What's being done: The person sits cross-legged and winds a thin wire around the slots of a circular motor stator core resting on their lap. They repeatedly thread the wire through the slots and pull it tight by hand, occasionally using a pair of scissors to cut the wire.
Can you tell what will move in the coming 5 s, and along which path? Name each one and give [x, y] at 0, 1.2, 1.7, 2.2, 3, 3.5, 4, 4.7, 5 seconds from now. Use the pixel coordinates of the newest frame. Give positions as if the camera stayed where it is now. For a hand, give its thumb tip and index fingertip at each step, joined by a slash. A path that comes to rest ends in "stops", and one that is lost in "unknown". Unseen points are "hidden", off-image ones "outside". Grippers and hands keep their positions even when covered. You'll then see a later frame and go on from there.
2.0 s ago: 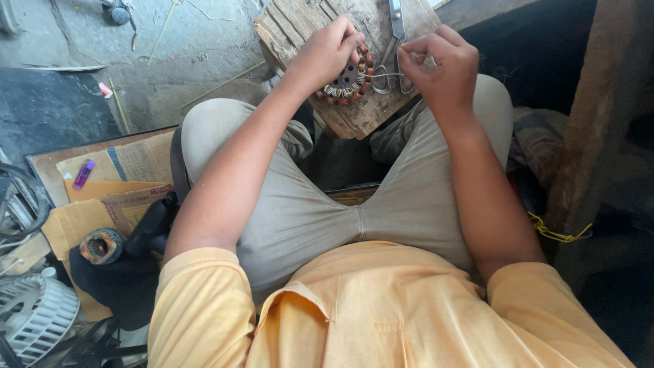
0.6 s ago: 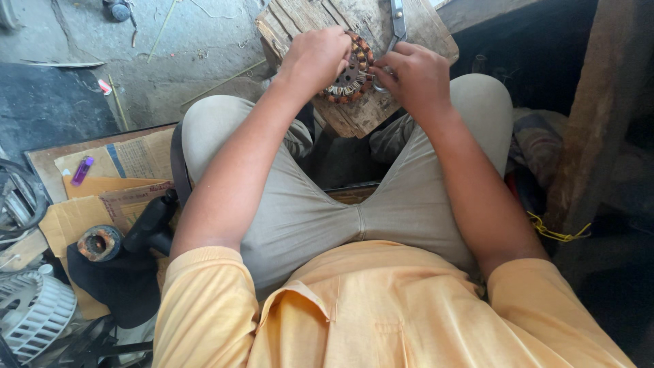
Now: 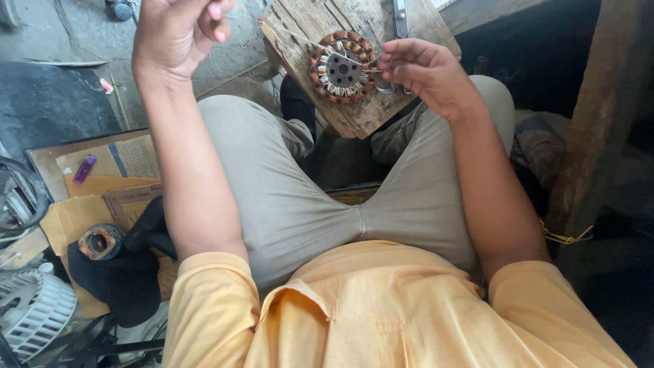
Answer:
white thread with copper wire needle: [319, 46] [422, 43] [431, 54] [389, 62] [391, 60] [387, 64] [388, 71] [376, 69] [376, 70]
left hand: outside outside [356, 46]/[357, 41] [364, 43]/[365, 43] [362, 46]/[359, 42] [357, 44]/[361, 44] [351, 64]/[348, 58] [358, 69]/[350, 64] [360, 69]/[351, 64]
right hand: [396, 66]/[388, 50] [439, 30]/[440, 31] [479, 15]/[478, 17] [407, 47]/[409, 22] [404, 42]/[410, 45] [395, 48]/[403, 49] [400, 64]/[410, 66] [388, 82]/[392, 79] [389, 79]/[394, 79]

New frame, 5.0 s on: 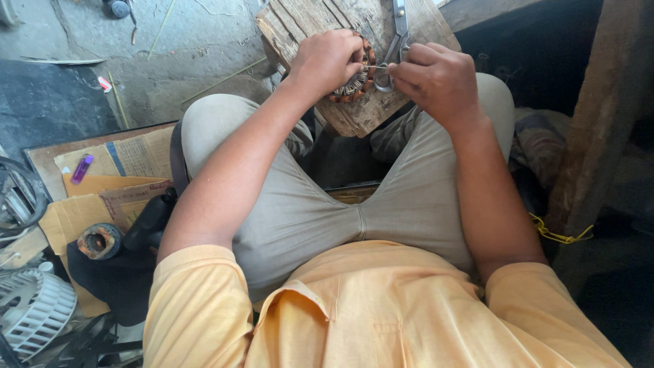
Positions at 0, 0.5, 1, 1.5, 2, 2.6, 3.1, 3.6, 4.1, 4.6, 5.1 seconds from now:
white thread with copper wire needle: [378, 67] [377, 68] [378, 67] [356, 61] [286, 76] [267, 58] [362, 53] [421, 69] [391, 61] [397, 63] [389, 65]
left hand: [361, 66]/[352, 61] [363, 67]/[354, 60] [354, 71]/[350, 60] [290, 48]/[293, 53] [155, 90]/[162, 104] [116, 61]/[121, 71] [268, 17]/[281, 18] [377, 42]/[374, 36] [378, 49]/[373, 45] [366, 59]/[366, 54] [368, 64]/[364, 60]
right hand: [390, 77]/[396, 76] [381, 85]/[387, 80] [386, 68]/[393, 65] [404, 50]/[396, 50] [370, 69]/[372, 61] [367, 72]/[371, 65] [386, 81]/[390, 58] [438, 51]/[447, 43] [398, 61]/[405, 32] [409, 46]/[414, 39] [401, 60]/[403, 53]

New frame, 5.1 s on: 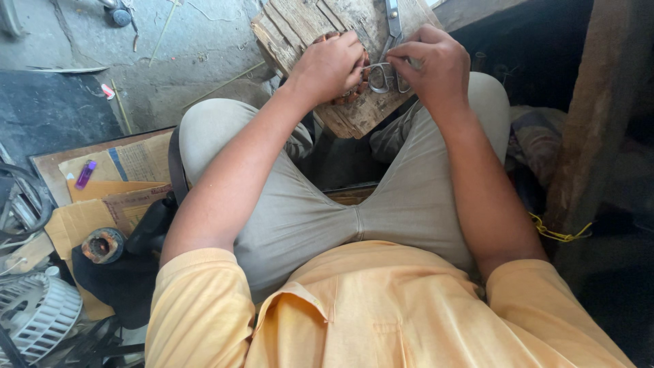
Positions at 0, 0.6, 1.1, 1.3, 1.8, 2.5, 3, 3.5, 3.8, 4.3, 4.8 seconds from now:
white thread with copper wire needle: [380, 65] [371, 67] [366, 68] [366, 67] [365, 64] [363, 65] [363, 65] [357, 65] [320, 42] [308, 50] [283, 54]
left hand: [360, 65]/[356, 61] [354, 69]/[353, 57] [355, 67]/[352, 60] [355, 65]/[350, 58] [349, 66]/[346, 59] [348, 62]/[348, 55] [348, 65]/[348, 58] [320, 45]/[313, 36] outside/[243, 1] [205, 7]/[214, 24] [147, 20]/[157, 33]
right hand: [392, 59]/[394, 53] [386, 70]/[386, 65] [378, 71]/[376, 63] [376, 68]/[376, 60] [370, 64]/[371, 57] [366, 69]/[371, 59] [364, 70]/[373, 59] [377, 64]/[379, 55] [382, 61]/[377, 54] [368, 69]/[365, 60] [369, 65]/[367, 56]

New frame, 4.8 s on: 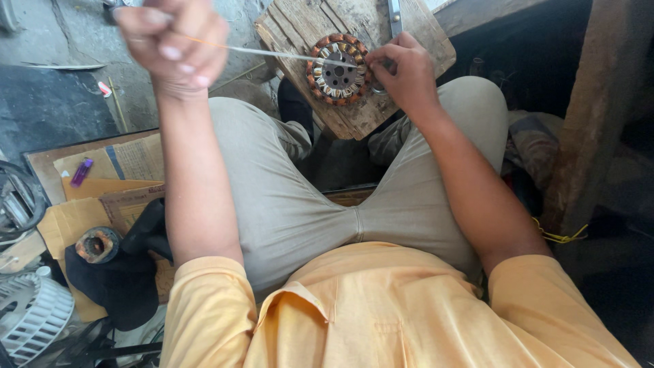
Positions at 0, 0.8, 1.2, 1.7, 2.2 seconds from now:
white thread with copper wire needle: [286, 55] [282, 47] [286, 45] [288, 42] [308, 54]
left hand: [154, 19]/[162, 32] [140, 8]/[146, 22] [147, 5]/[154, 19] [146, 1]/[157, 15] outside

